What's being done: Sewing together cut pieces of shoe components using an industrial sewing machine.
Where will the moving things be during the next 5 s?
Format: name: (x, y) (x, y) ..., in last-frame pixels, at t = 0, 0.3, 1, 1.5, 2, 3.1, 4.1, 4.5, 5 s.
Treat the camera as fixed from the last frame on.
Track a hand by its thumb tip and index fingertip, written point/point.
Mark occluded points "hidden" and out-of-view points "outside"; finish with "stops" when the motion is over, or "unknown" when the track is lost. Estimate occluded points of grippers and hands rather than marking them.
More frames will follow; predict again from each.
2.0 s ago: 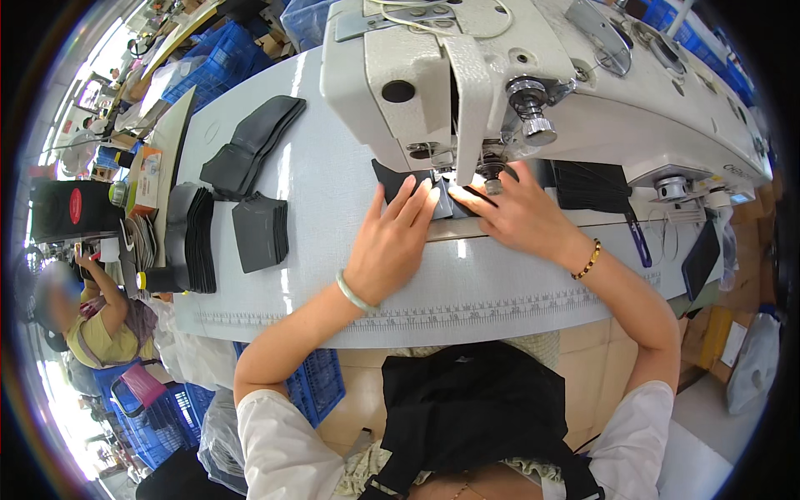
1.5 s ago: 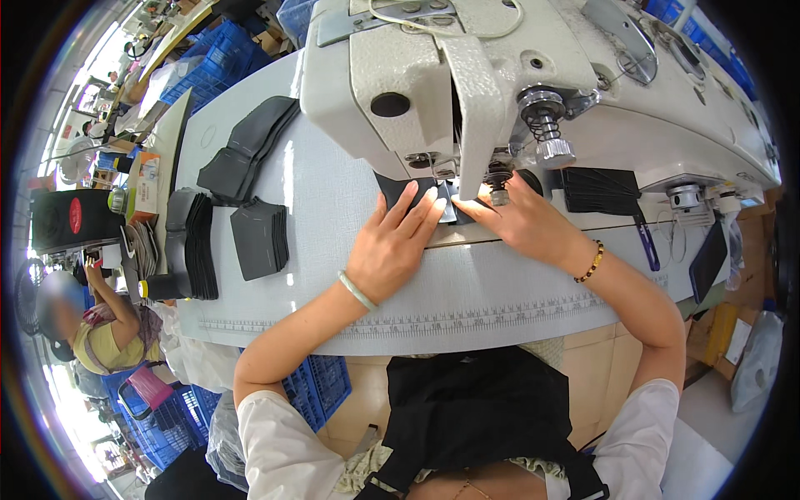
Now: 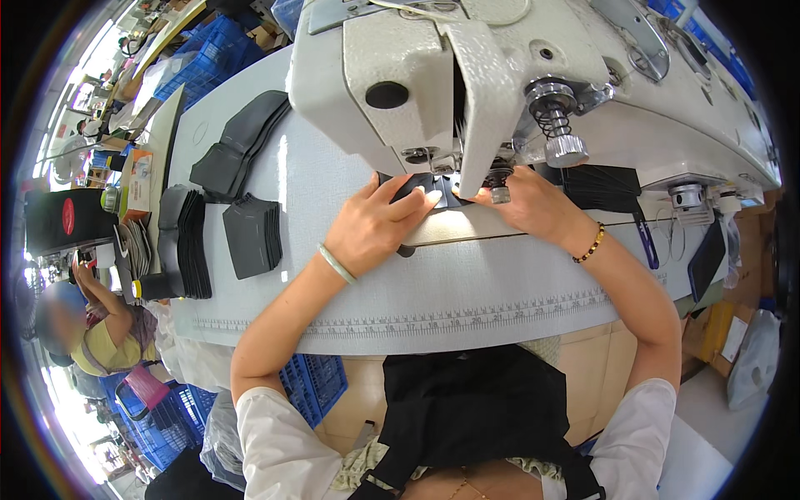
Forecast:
joined black leather shoe panel: (442, 192) (440, 188) (439, 188) (438, 184) hidden hidden (351, 108) (340, 194) (363, 254)
left hand: (403, 216)/(434, 198) (401, 210)/(429, 191) (400, 215)/(423, 197) (407, 211)/(421, 192) (407, 192)/(415, 178) (395, 184)/(417, 167) (362, 157)/(371, 139) (337, 251)/(346, 224) (403, 313)/(396, 310)
right hand: (488, 204)/(480, 199) (487, 198)/(475, 191) (492, 197)/(473, 195) (487, 193)/(476, 188) (492, 174)/(481, 168) (504, 174)/(495, 171) (493, 178)/(501, 168) (454, 242)/(474, 238) (421, 270)/(419, 276)

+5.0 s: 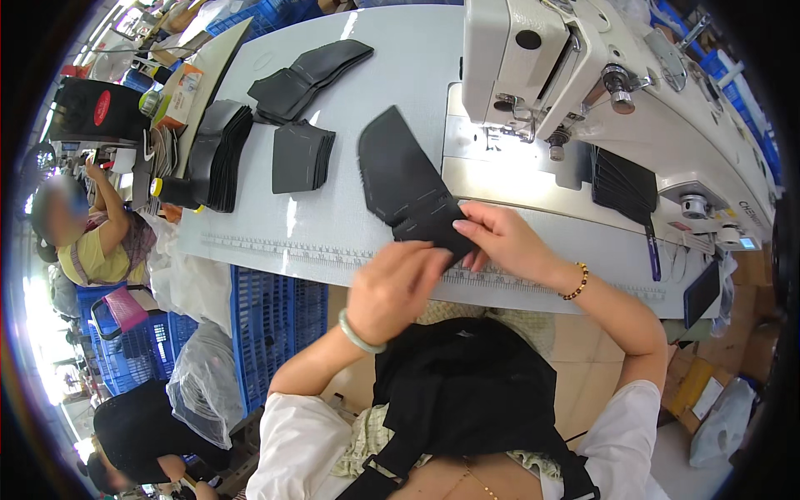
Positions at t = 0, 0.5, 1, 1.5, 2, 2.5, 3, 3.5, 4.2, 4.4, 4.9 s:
joined black leather shoe panel: (410, 194) (409, 216) (446, 238) (456, 259) (454, 259) (452, 253) (450, 257) (441, 212) (225, 127) (210, 135) (201, 141)
left hand: (434, 257)/(429, 252) (399, 224)/(411, 208) (416, 223)/(429, 192) (448, 227)/(452, 215) (449, 230)/(447, 224) (451, 224)/(442, 216) (449, 223)/(444, 218) (397, 239)/(400, 262) (213, 143)/(209, 150) (183, 131)/(183, 133) (191, 128)/(191, 129)
right hand: (459, 223)/(453, 231) (469, 228)/(458, 231) (478, 221)/(474, 213) (479, 222)/(482, 229) (477, 228)/(483, 231) (472, 230)/(478, 227) (475, 224)/(479, 226) (480, 194)/(478, 201) (464, 243)/(456, 232) (462, 244)/(454, 235) (467, 239)/(459, 231)

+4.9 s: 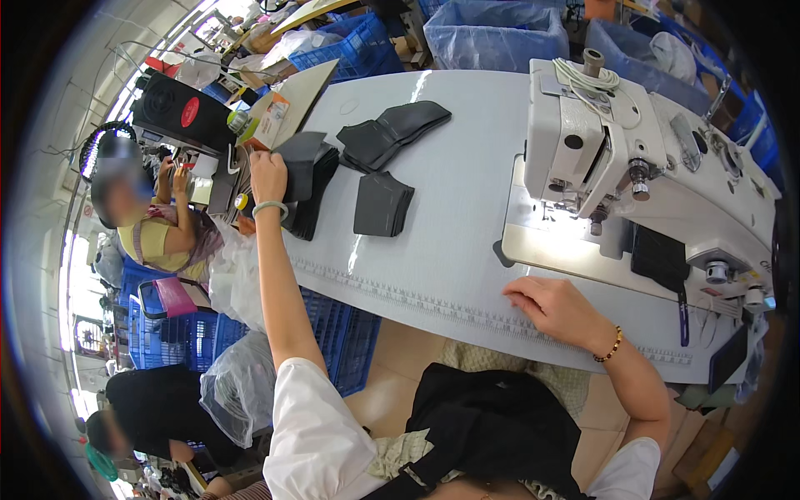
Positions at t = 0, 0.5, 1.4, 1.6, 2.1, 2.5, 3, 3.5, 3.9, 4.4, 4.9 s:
small angular black leather piece: (379, 205) (379, 205) (394, 202) (398, 203) (512, 240) (516, 249) (519, 248) (522, 243) (520, 243) (522, 235) (525, 229)
large rounded black leather piece: (659, 254) (659, 254) (656, 256) (658, 258) (570, 260) (579, 267) (585, 264) (586, 262) (586, 261) (586, 253) (587, 247)
left hand: (291, 151)/(289, 152) (392, 123)/(389, 124) (400, 244)/(423, 188) (394, 242)/(418, 181) (511, 276)/(521, 222) (515, 284)/(536, 237) (516, 280)/(540, 243) (515, 279)/(546, 243) (518, 281)/(544, 242) (522, 275)/(541, 235) (524, 266)/(549, 229)
right hand: (521, 296)/(516, 289) (521, 296)/(517, 291) (661, 249)/(673, 230) (668, 258)/(676, 234) (572, 297)/(575, 277) (555, 300)/(564, 261) (570, 289)/(565, 250) (565, 280)/(564, 248) (560, 277)/(563, 259) (561, 269)/(561, 253) (564, 264)/(563, 236)

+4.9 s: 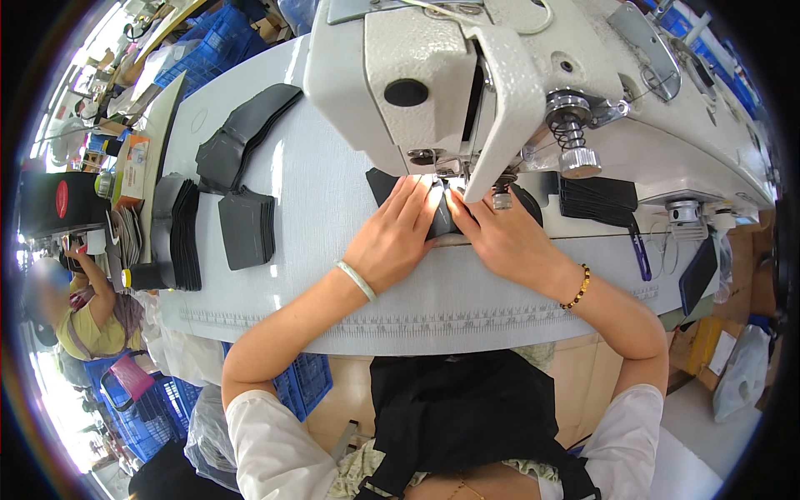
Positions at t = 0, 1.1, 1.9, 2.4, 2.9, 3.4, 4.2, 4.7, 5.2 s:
small angular black leather piece: (408, 201) (406, 199) (406, 196) (409, 198) (407, 193) (405, 189) (409, 184) (413, 184) (406, 182)
left hand: (423, 242)/(438, 192) (421, 231)/(423, 208) (421, 228)/(429, 198) (421, 231)/(430, 204) (421, 222)/(426, 203) (422, 220)/(428, 200) (429, 219)/(450, 193) (437, 221)/(446, 194) (428, 212)/(441, 192)
right hand: (469, 228)/(458, 196) (472, 230)/(459, 200) (471, 226)/(460, 199) (475, 229)/(458, 207) (474, 223)/(458, 201) (469, 221)/(463, 201) (486, 199)/(501, 185) (501, 214)/(527, 227) (574, 242)/(591, 268)

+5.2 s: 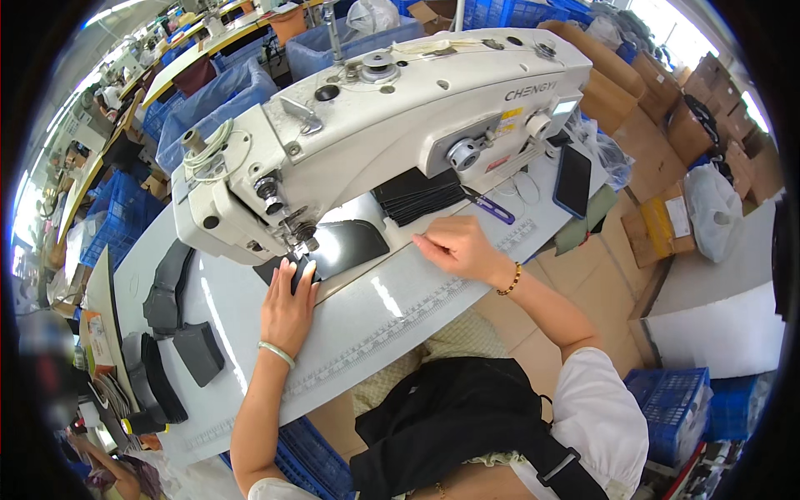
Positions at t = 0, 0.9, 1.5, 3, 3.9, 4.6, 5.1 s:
small angular black leather piece: (285, 271) (283, 268) (284, 270) (284, 272) (299, 308) (307, 318) (307, 318)
large rounded black leather piece: (348, 245) (348, 245) (348, 245) (344, 244) (362, 276) (354, 292) (352, 306)
left hand: (312, 284)/(311, 265) (318, 278)/(314, 260) (304, 284)/(306, 265) (308, 292)/(312, 263) (311, 341)/(318, 310) (293, 286)/(290, 279) (272, 263)/(265, 255)
right hand: (416, 239)/(446, 247) (332, 230)/(334, 214) (314, 227)/(311, 210) (346, 282)/(328, 252) (383, 292)/(357, 282) (364, 277)/(354, 268) (338, 261)/(338, 245)

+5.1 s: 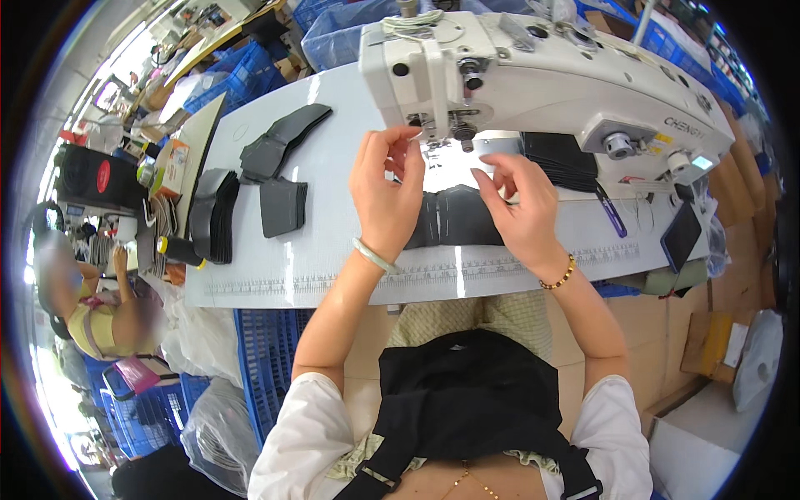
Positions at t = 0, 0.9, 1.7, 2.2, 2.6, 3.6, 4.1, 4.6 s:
left hand: (417, 146)/(416, 135) (376, 98)/(361, 82) (380, 86)/(375, 80) (351, 112)/(356, 115) (377, 149)/(383, 145) (367, 226)/(374, 207) (401, 306)/(408, 290) (443, 145)/(440, 143)
right hand: (476, 178)/(485, 163) (464, 179)/(471, 169) (465, 175)/(472, 166) (457, 178)/(460, 171) (496, 151)/(494, 149) (477, 179)/(483, 194) (441, 180)/(425, 192) (452, 159)/(444, 171)

